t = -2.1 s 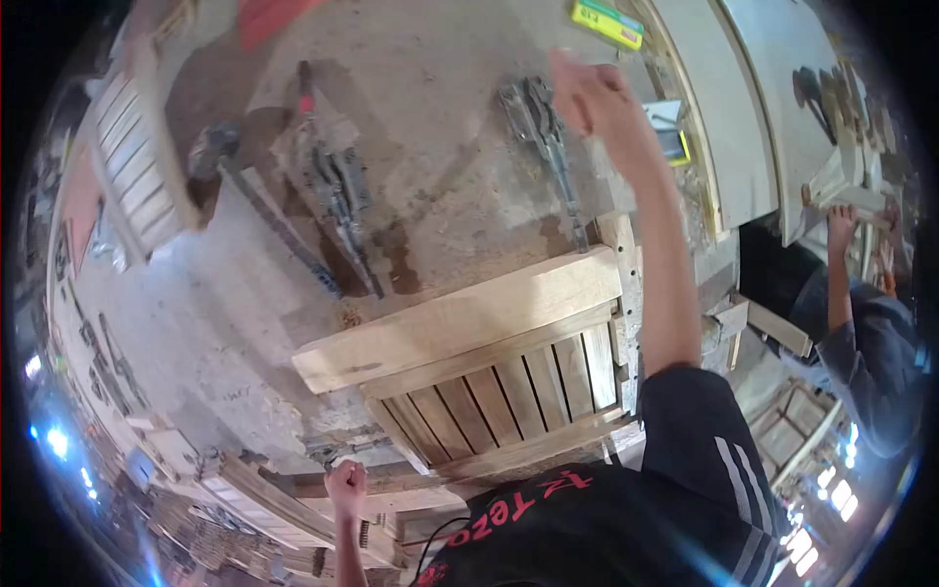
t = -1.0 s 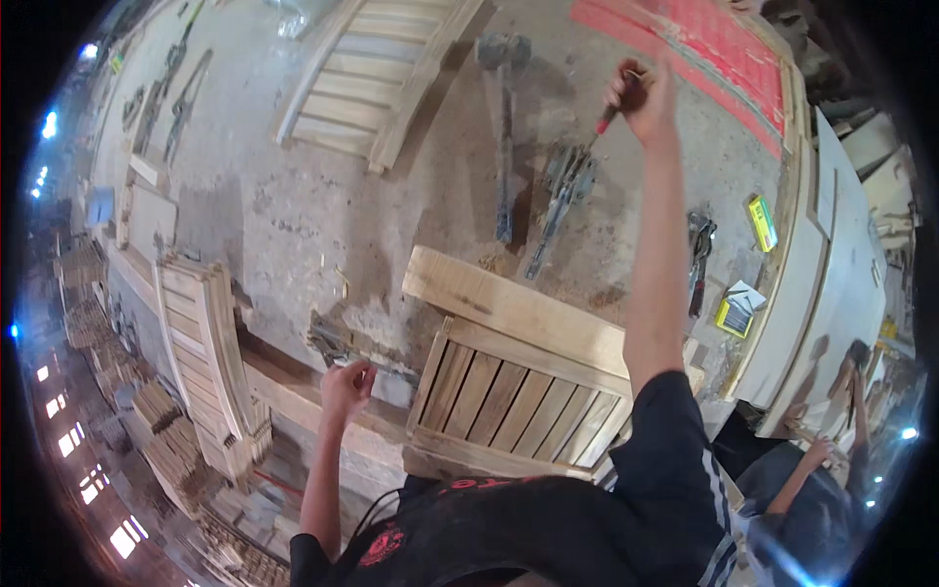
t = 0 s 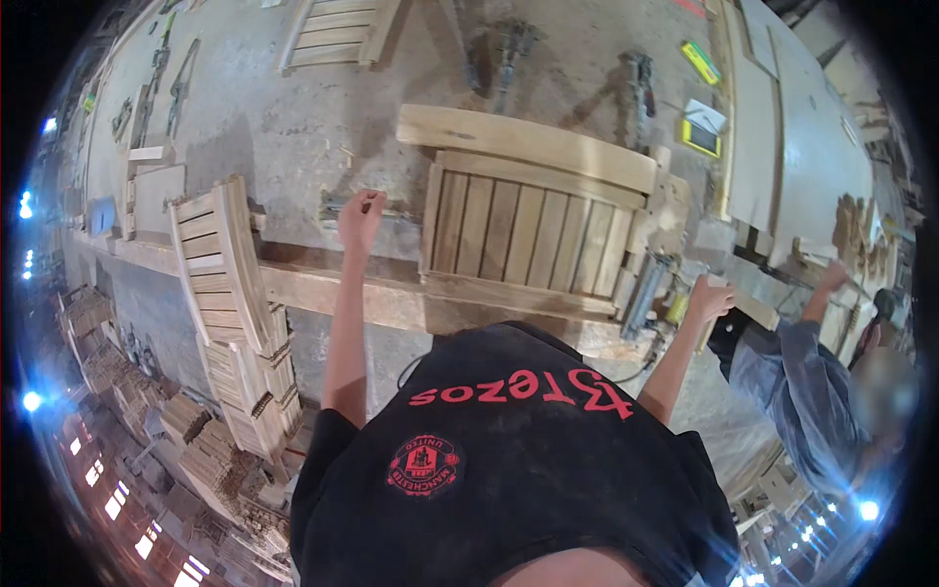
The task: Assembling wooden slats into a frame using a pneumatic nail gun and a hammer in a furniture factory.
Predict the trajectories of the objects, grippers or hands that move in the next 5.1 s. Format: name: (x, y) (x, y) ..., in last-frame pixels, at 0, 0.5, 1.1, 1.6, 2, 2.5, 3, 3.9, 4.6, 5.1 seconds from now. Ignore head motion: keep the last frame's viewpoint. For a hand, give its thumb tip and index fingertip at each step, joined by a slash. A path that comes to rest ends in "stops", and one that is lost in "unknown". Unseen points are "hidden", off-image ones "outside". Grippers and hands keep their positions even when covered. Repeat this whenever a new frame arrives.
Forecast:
pneumatic nail gun: (660, 293) (660, 301) (651, 247) (625, 229) (564, 198) (503, 181) (489, 276) (543, 271) (569, 248) (569, 248)
metal toggle clamp with red handle: (512, 51) (512, 51) (512, 51) (512, 51) (512, 51) (512, 51) (512, 51) (512, 51) (529, 35) (516, 37)
metal toggle clamp with red handle: (352, 207) (359, 209) (359, 210) (356, 210) (352, 217) (336, 219) (333, 221) (331, 218) (354, 197) (354, 197)
left hand: (381, 193)/(379, 197) (383, 191)/(381, 196) (376, 191)/(374, 192) (376, 191)/(375, 191) (369, 189)/(367, 187) (378, 189)/(377, 189) (397, 190)/(393, 192) (389, 189)/(387, 191) (518, 116)/(496, 99) (378, 146)/(364, 154)
right hand: (706, 276)/(729, 285) (682, 282)/(673, 281) (646, 231)/(646, 240) (617, 220)/(619, 228) (557, 195)/(563, 201) (496, 181)/(505, 188) (487, 291)/(499, 282) (541, 294)/(551, 285) (493, 46)/(497, 36) outside

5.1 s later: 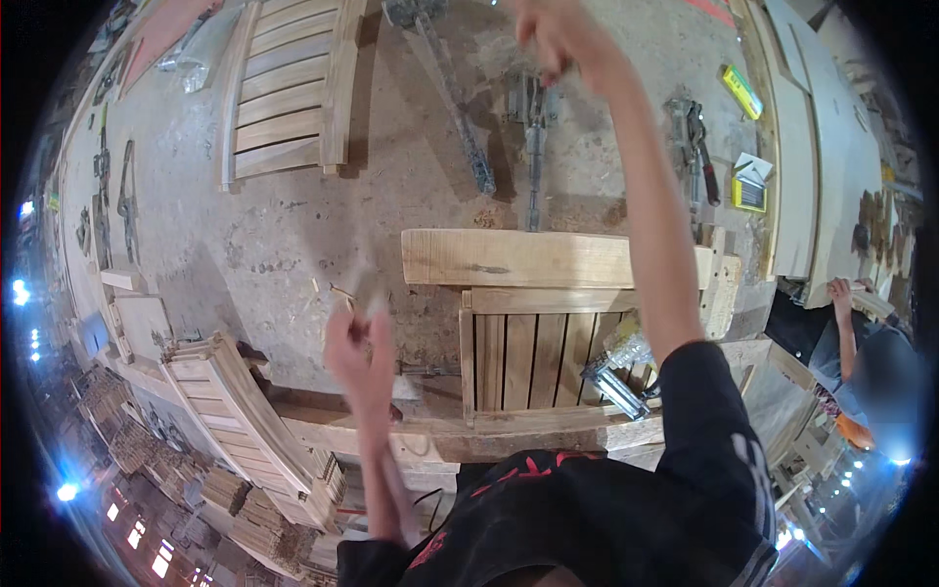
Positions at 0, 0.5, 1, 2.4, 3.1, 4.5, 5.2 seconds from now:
pneumatic nail gun: (622, 373) (622, 373) (622, 373) (529, 445) (574, 442) (673, 425) (714, 375)
metal toggle clamp with red handle: (533, 106) (530, 107) (535, 128) stops
metal toggle clamp with red handle: (367, 374) (366, 365) (357, 375) (357, 375) (365, 379) (377, 356) (351, 357)
left hand: (380, 320)/(366, 334) (406, 412)/(410, 421) (414, 370)/(406, 377) (389, 350)/(391, 352) (379, 352)/(379, 354) (358, 355)/(365, 361) (374, 414)/(350, 414)
right hand: (498, 16)/(512, 39) (532, 128)/(530, 137) (684, 284)/(696, 269) (540, 464)/(536, 441) (587, 462)/(581, 437) (676, 442)/(677, 421) (744, 360)/(749, 350)

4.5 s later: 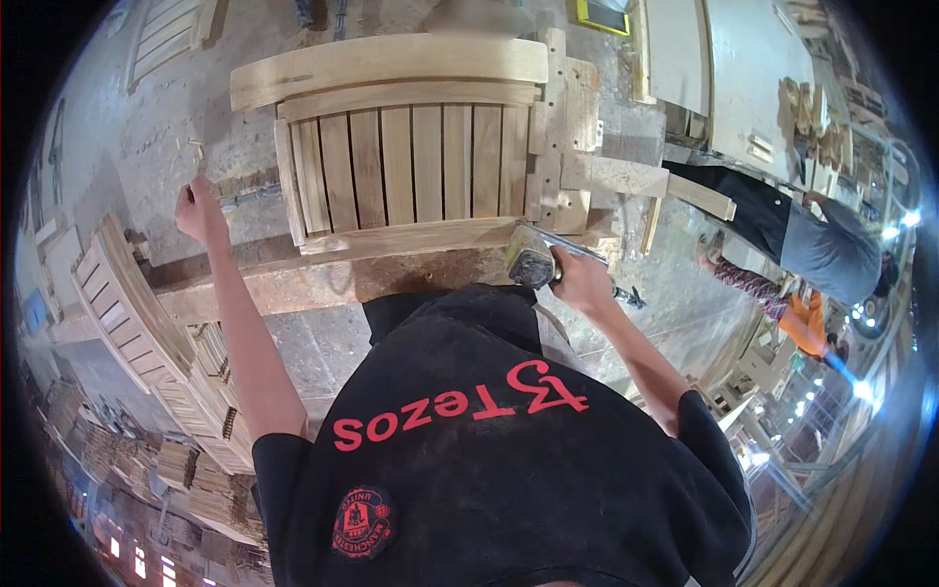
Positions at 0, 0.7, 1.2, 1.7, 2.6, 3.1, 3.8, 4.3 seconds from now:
pneumatic nail gun: (552, 260) (602, 215) (602, 215) (602, 215) (602, 215) (590, 200) (619, 211) (615, 209)
metal toggle clamp with red handle: (223, 194) (206, 205) stops
left hand: (198, 178)/(206, 190) (203, 230)/(187, 238) outside (228, 19)/(241, 22) (309, 190)/(296, 181) (553, 261)/(568, 244) (547, 270)/(541, 262) (445, 237)/(444, 227)
right hand: (557, 278)/(553, 252) (627, 180)/(634, 173) outside/(513, 5) unknown

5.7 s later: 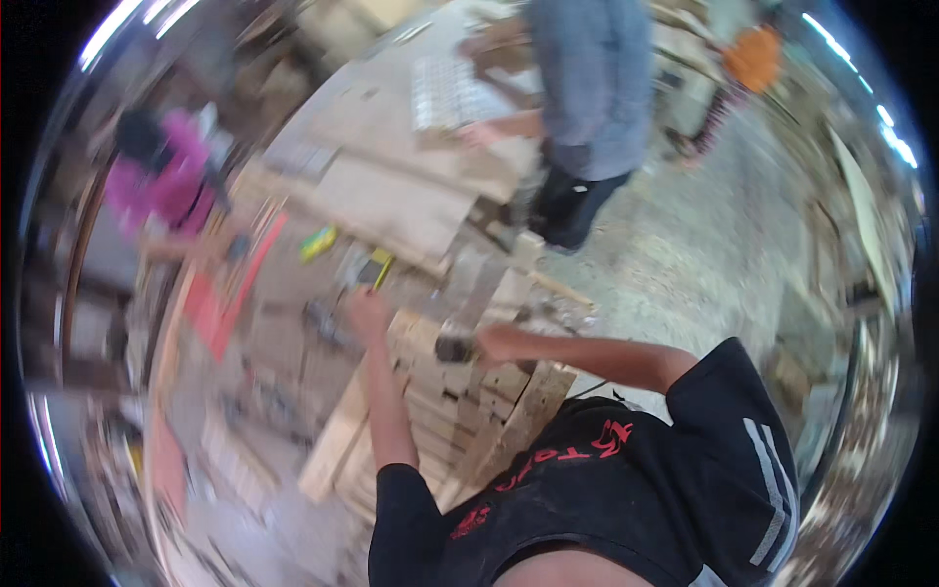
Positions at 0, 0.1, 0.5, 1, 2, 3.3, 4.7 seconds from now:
pneumatic nail gun: (464, 348) (454, 350) (448, 345) (447, 339) (477, 333) (484, 292) (546, 361)
silver strip of nails: hidden hidden hidden hidden (379, 286) (472, 537) (506, 397)
left hand: (373, 290)/(371, 291) (355, 273)/(355, 272) (358, 273)/(354, 272) (365, 279)/(361, 279) (400, 326)/(400, 330) (461, 538)/(457, 536) (499, 395)/(488, 399)
right hand: (487, 361)/(497, 354) (472, 364)/(473, 352) (473, 363)/(476, 360) (473, 361)/(474, 355) (484, 354)/(490, 345) (467, 318)/(484, 311) (567, 417)/(559, 413)

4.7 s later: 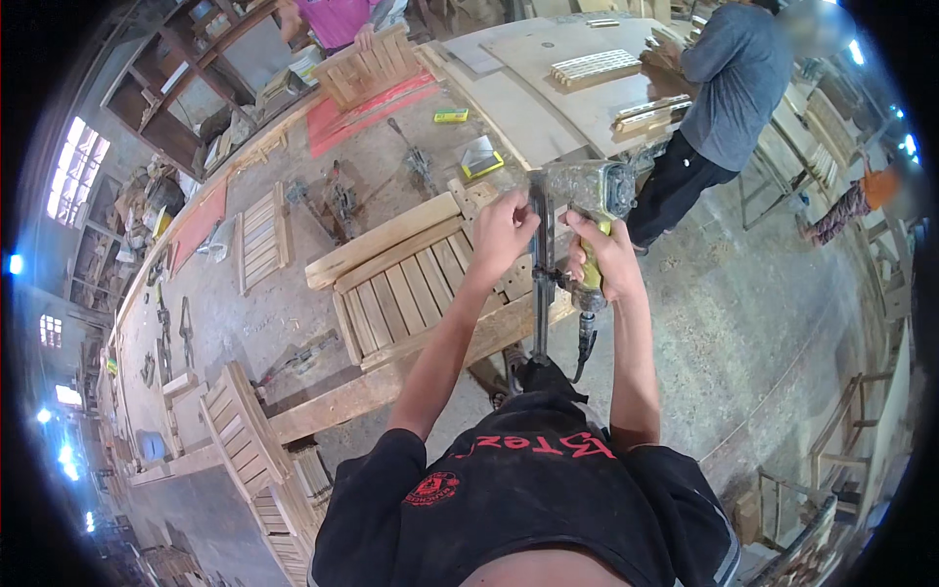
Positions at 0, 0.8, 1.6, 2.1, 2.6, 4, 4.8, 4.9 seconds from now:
pneumatic nail gun: (575, 227) (514, 188) (501, 236) (501, 231) (503, 232) (496, 251) stops
slatted wooden panel: (411, 293) (411, 293) (411, 293) (411, 293) (411, 293) (402, 306) (413, 296) (417, 272)
left hand: (531, 216)/(521, 212) (432, 279)/(427, 297) (463, 252)/(494, 248) (483, 238)/(505, 247) (480, 247)/(502, 262) (363, 354)/(357, 357) (367, 307)/(362, 315) (343, 283)/(344, 298)
right hand: (569, 217)/(565, 224) (533, 181)/(515, 189) (525, 239)/(527, 250) (513, 249)/(511, 268) (510, 268)/(508, 271) (445, 265)/(451, 242) (474, 270)/(482, 257) (491, 256)/(498, 247)

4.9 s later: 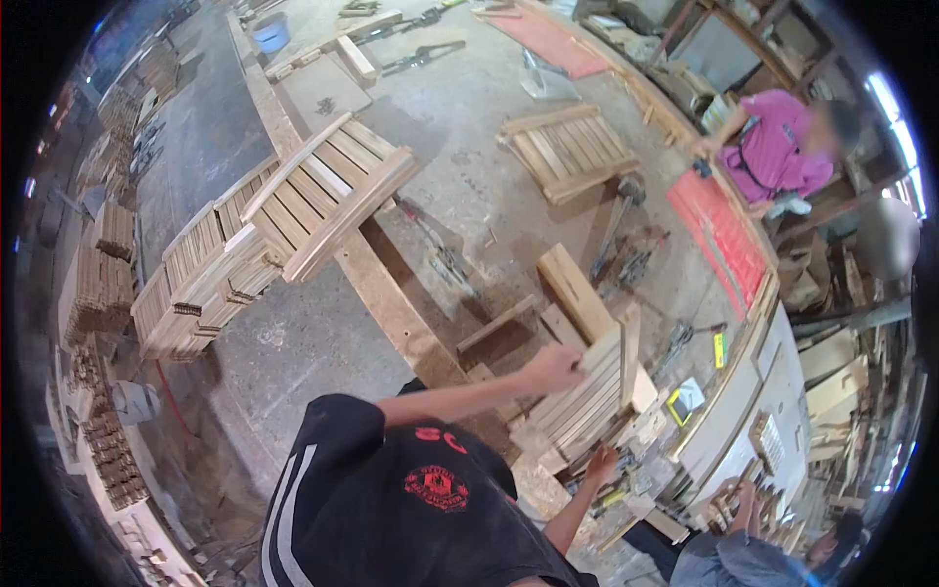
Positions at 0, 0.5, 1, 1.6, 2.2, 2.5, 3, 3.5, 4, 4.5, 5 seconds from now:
slatted wooden panel: (584, 399) (380, 229) (314, 200) (322, 187) stops
slatted wooden panel: (569, 150) (569, 150) (569, 150) (569, 150) (569, 150) (582, 156) (555, 130) (558, 273) (563, 378) (550, 381) (554, 390)
left hand: (582, 368)/(561, 361) (304, 234)/(304, 255) (261, 247)/(263, 262) (265, 229)/(255, 239) (373, 130)/(390, 136) (392, 138)/(399, 150) (490, 144)/(509, 160) (517, 224)/(512, 238) (567, 329)/(553, 323) (511, 343)/(500, 328) (485, 336)/(480, 320)
right hand: (599, 443)/(606, 443) (484, 228)/(495, 231) (381, 143)/(391, 134) (390, 155)/(408, 150) (563, 201)/(567, 219) (560, 204)/(568, 218) (569, 201)/(566, 202) (487, 339)/(474, 352) (545, 419)/(545, 424) (528, 421)/(531, 425) (526, 426)/(534, 428)

